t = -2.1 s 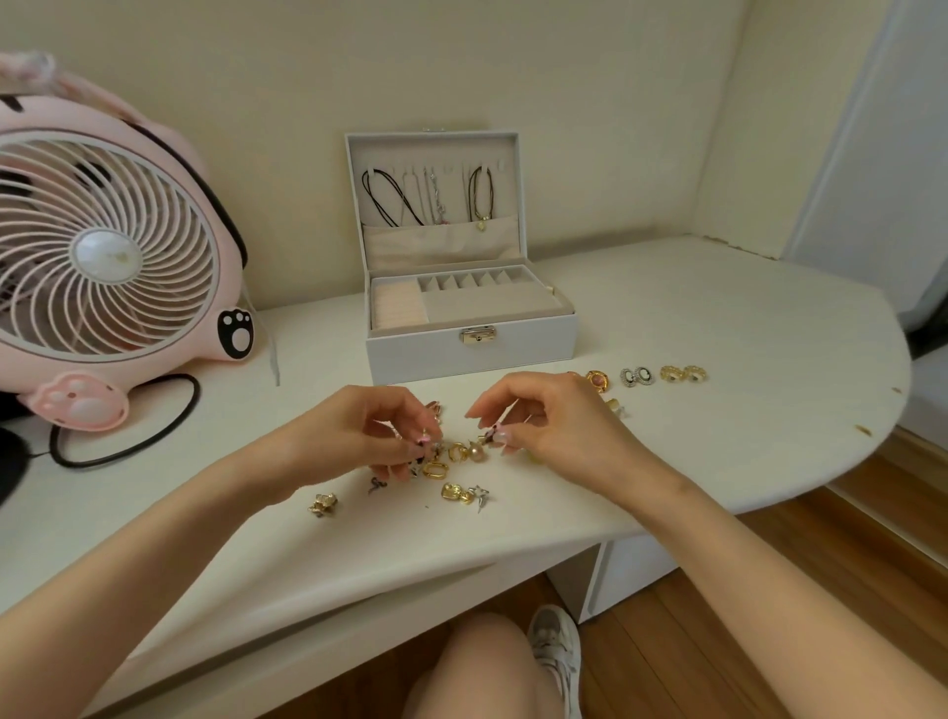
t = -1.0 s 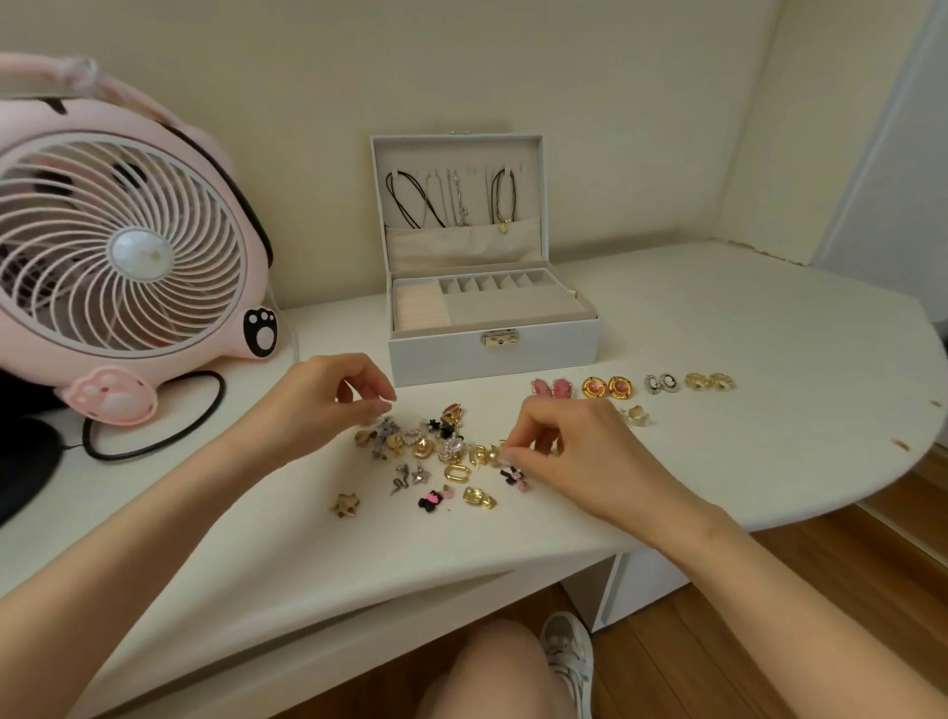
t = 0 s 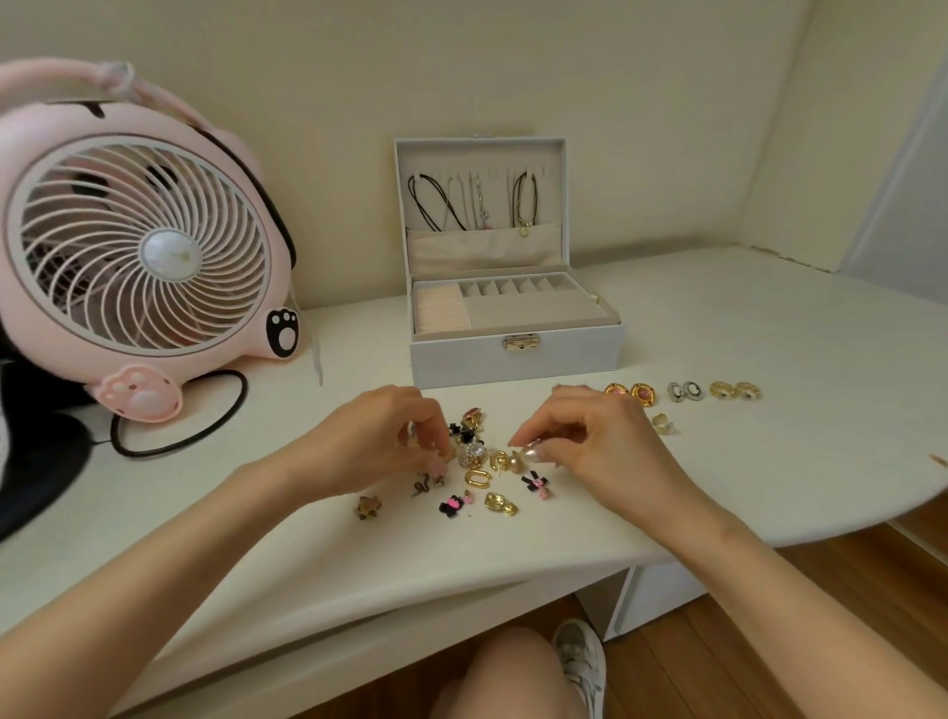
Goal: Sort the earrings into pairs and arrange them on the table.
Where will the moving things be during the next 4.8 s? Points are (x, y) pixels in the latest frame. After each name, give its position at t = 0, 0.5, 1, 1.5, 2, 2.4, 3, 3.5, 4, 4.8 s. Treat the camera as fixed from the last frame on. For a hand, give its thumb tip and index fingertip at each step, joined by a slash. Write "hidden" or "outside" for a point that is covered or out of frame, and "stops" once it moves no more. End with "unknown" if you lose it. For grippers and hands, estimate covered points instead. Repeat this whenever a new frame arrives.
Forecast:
pink star earring: (526, 448) (552, 443) (625, 438) (700, 448) (719, 454) (704, 450) stops
pink star earring: (440, 477) (451, 473) (567, 437) (645, 443) (687, 452) stops
left hand: (450, 462)/(448, 451) (458, 461)/(449, 461) (569, 426)/(566, 408) (643, 435)/(640, 429) (685, 449)/(686, 440) (694, 446)/(695, 440) (679, 423)/(677, 417) (619, 419)/(620, 419) (511, 411)/(521, 409) (474, 459)/(483, 443)
right hand: (521, 450)/(507, 445) (551, 446)/(532, 435) (631, 445)/(612, 429) (701, 451)/(702, 446) (720, 457)/(722, 428) (706, 462)/(699, 419) (714, 445)/(699, 402) (710, 449)/(689, 421) (619, 429)/(601, 416) (519, 437)/(494, 443)

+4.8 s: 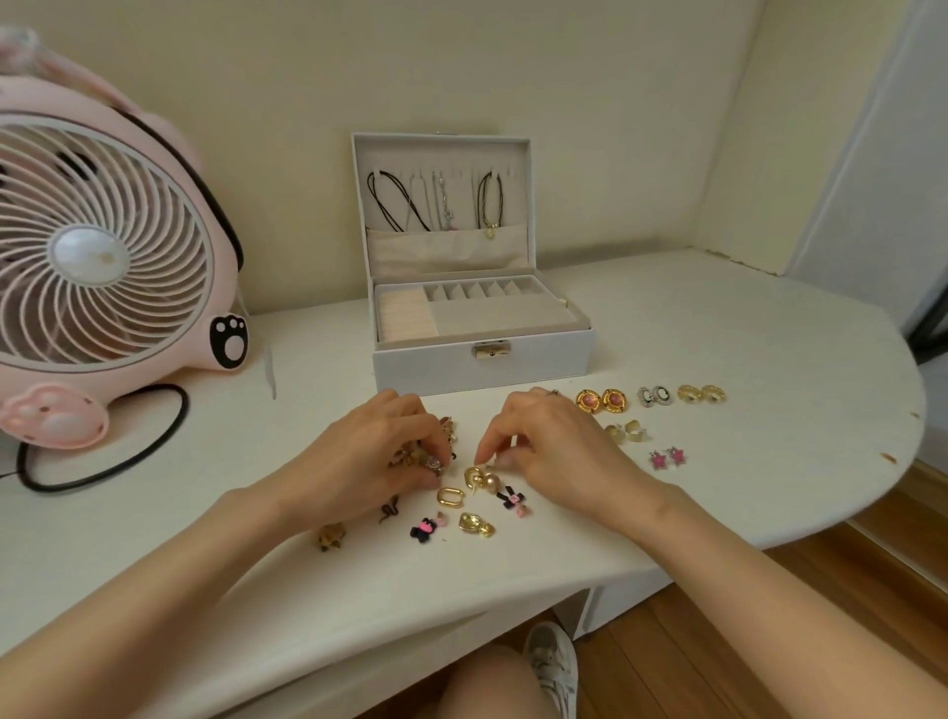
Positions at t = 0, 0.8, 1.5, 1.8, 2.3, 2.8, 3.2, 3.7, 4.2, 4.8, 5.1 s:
gold rectangular hoop earring: (450, 497) (442, 475) (563, 439) (691, 452) (706, 456) stops
gold rectangular hoop earring: (476, 476) (460, 465) (628, 439) (723, 436) (723, 446) stops
left hand: (446, 476)/(455, 459) (451, 482)/(434, 468) (578, 450)/(576, 446) (690, 434)/(684, 431) (710, 435)/(694, 430) (706, 423)/(688, 419) (648, 403)/(626, 404) (560, 416)/(547, 422) (622, 421)/(609, 423) (579, 409)/(560, 415) (551, 406)/(539, 417)
right hand: (492, 450)/(467, 458) (449, 456)/(453, 449) (624, 437)/(601, 430) (719, 433)/(703, 427) (724, 448)/(710, 439) (722, 432)/(714, 435) (671, 396)/(667, 403) (758, 414)/(691, 430) (751, 441)/(696, 448) (760, 436)/(701, 446) (756, 432)/(703, 444)

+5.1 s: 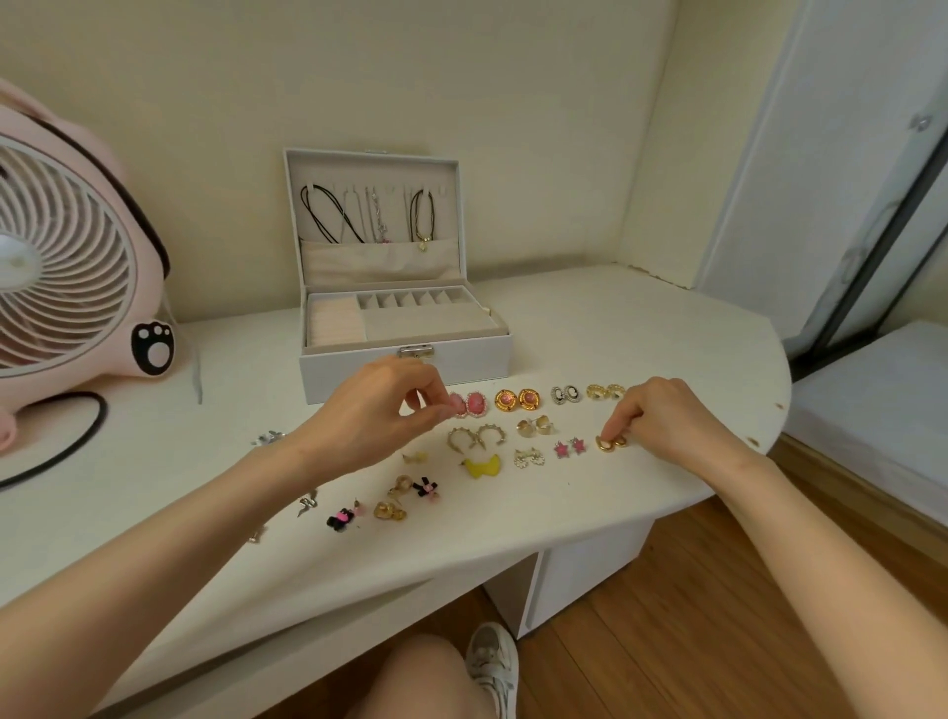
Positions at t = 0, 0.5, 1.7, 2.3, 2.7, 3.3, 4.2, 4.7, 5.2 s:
black flower earring: hidden hidden (344, 447) (344, 447) (344, 447) (348, 445) (363, 443) stops
gold and red earring: (370, 425) (370, 425) (368, 444) (384, 450) (392, 457) (404, 468) stops
left hand: (458, 401)/(449, 412) (375, 398)/(384, 400) (306, 453)/(307, 448) (280, 416)/(289, 414) (277, 448)/(278, 439) (267, 459)/(269, 455) (272, 470)/(265, 459) (274, 449)/(283, 442) (302, 442)/(318, 436)
right hand: (645, 423)/(603, 435) (495, 418)/(472, 417) (367, 441)/(368, 434) (380, 417)/(350, 423) (350, 461)/(359, 448) (337, 446)/(344, 432) (348, 419)/(336, 419) (405, 459)/(378, 464) (384, 492)/(383, 475)

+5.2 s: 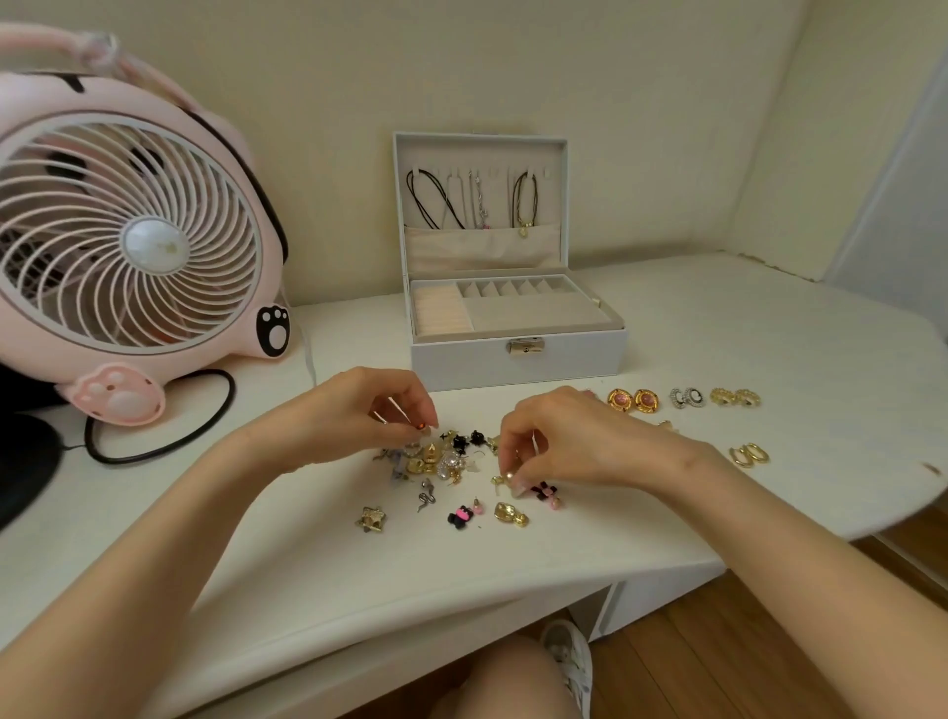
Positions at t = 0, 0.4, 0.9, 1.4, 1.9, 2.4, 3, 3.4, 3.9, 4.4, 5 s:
black and pink bow earring: (547, 494) (547, 494) (547, 494) (547, 494) (547, 494) (547, 494) (542, 491) (548, 497) (527, 510) stops
gold star earring: (370, 519) (370, 519) (370, 519) (370, 519) (370, 519) (370, 519) (369, 520) (377, 530) (386, 532) stops
champagne pearl earring: hidden hidden (374, 476) (357, 486) stops
champagne pearl earring: (514, 483) (501, 479) (501, 479) (501, 479) (501, 479) (501, 479) (501, 479) (501, 479) (501, 479) (491, 485) (490, 486)
left hand: (421, 433)/(437, 428) (426, 459)/(449, 457) (396, 475)/(405, 458) (377, 484)/(391, 469) (376, 483)/(392, 466) (429, 498)/(437, 486) (383, 547)/(389, 512) (389, 554)/(393, 523) (403, 562)/(399, 520) (392, 453)/(384, 463) (361, 445)/(362, 448)
right hand: (502, 491)/(500, 474) (498, 454)/(496, 449) (528, 445)/(527, 449) (534, 451)/(528, 455) (536, 451)/(532, 456) (535, 453)/(530, 455) (532, 498)/(521, 480) (539, 516)/(526, 500) (525, 528)/(523, 527) (477, 475)/(469, 462) (449, 428)/(433, 423)

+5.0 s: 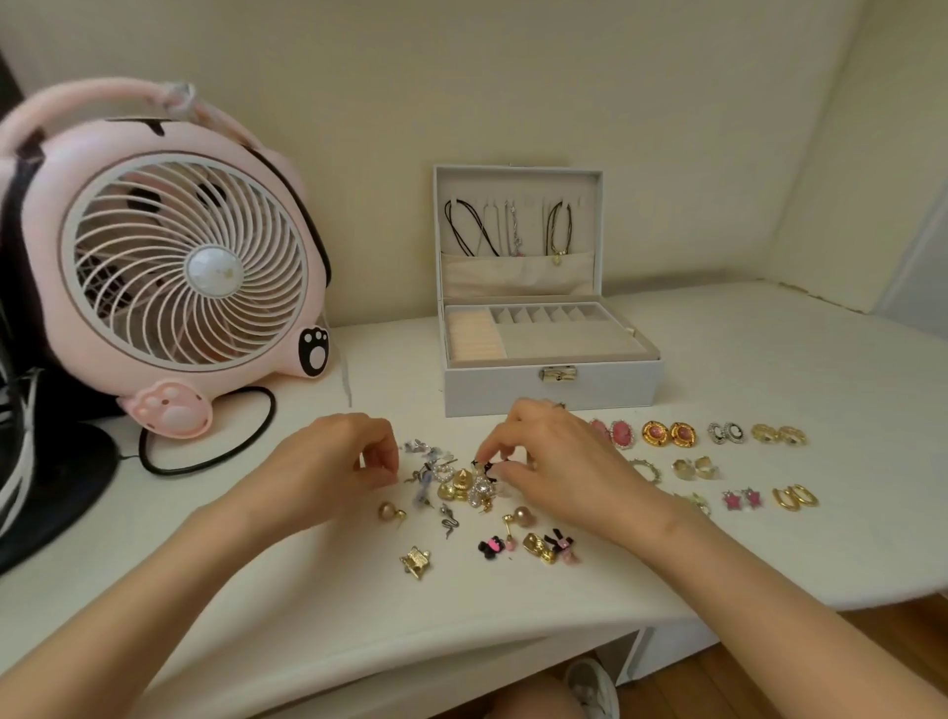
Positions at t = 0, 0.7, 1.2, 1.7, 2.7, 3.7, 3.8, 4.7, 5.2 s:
small gold drop earring: hidden (562, 487) (562, 487) (562, 486) (556, 453) (607, 438) (589, 439) hidden hidden
small gold drop earring: (481, 464) (481, 464) (481, 464) (481, 464) (481, 456) (505, 419) (508, 416) (508, 394) (492, 383)
black flower earring: (497, 475) (497, 475) (497, 475) (497, 475) (497, 475) (508, 452) (531, 459) (527, 413) (506, 472)
left hand: (394, 468)/(396, 471) (414, 443)/(413, 436) (418, 432)/(432, 426) (429, 456)/(448, 439) (490, 449)/(485, 445) (507, 398)/(504, 396) (510, 393)/(507, 394) (509, 388)/(507, 385) (499, 367)/(502, 372)
right hand: (482, 455)/(465, 448) (515, 417)/(488, 425) (560, 428)/(532, 440) (555, 467)/(539, 465) (542, 457)/(557, 444) (614, 434)/(605, 434) (595, 435)/(589, 436) (517, 390)/(525, 397) (493, 444)/(496, 440)

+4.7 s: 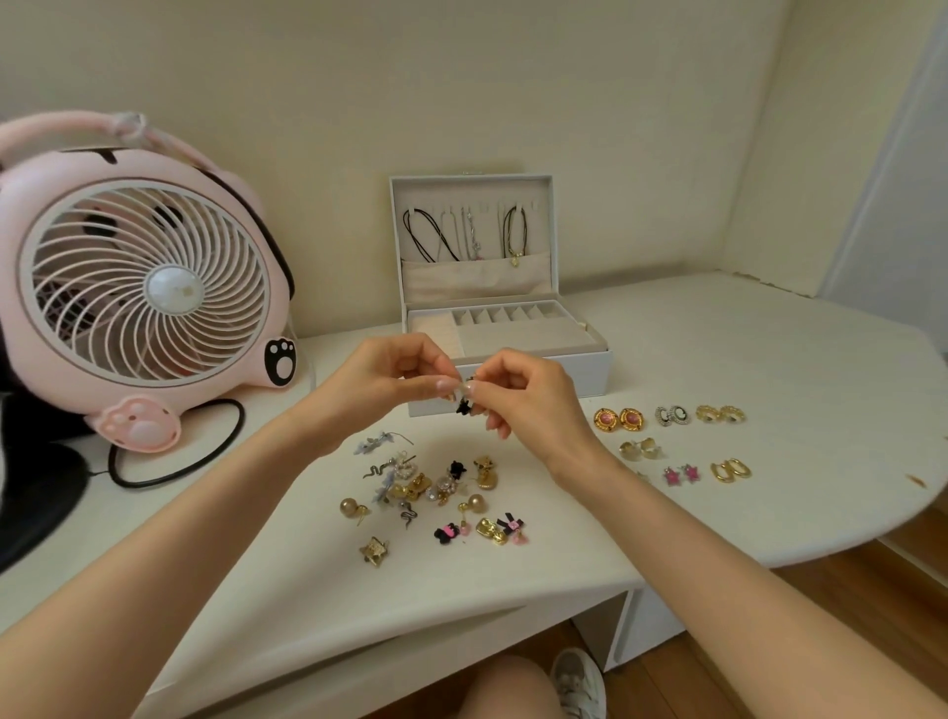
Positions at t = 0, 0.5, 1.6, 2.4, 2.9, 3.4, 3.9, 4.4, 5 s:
small gold drop earring: hidden hidden (743, 437) (707, 439) stops
small gold drop earring: (453, 390) (439, 380) (684, 444) stops
black flower earring: (464, 405) (453, 462) hidden hidden hidden hidden hidden hidden hidden
black flower earring: (456, 468) (456, 468) (456, 468) (456, 468) (456, 468) (456, 468) (456, 468) (447, 463) (432, 470)
left hand: (457, 384)/(456, 382) (447, 365)/(450, 370) (681, 434)/(685, 433) (683, 426)/(687, 427) (681, 421)/(684, 421) (653, 417)/(651, 420) (450, 419)/(456, 420) (389, 488)/(393, 477) (377, 457)/(382, 455)
right hand: (464, 386)/(472, 392) (447, 438)/(451, 435) (742, 445)/(744, 429) (711, 443)/(699, 434) (710, 439)/(691, 429) (700, 410)/(689, 408) (511, 429)/(498, 430) (452, 458)/(441, 452) (428, 473)/(427, 469)

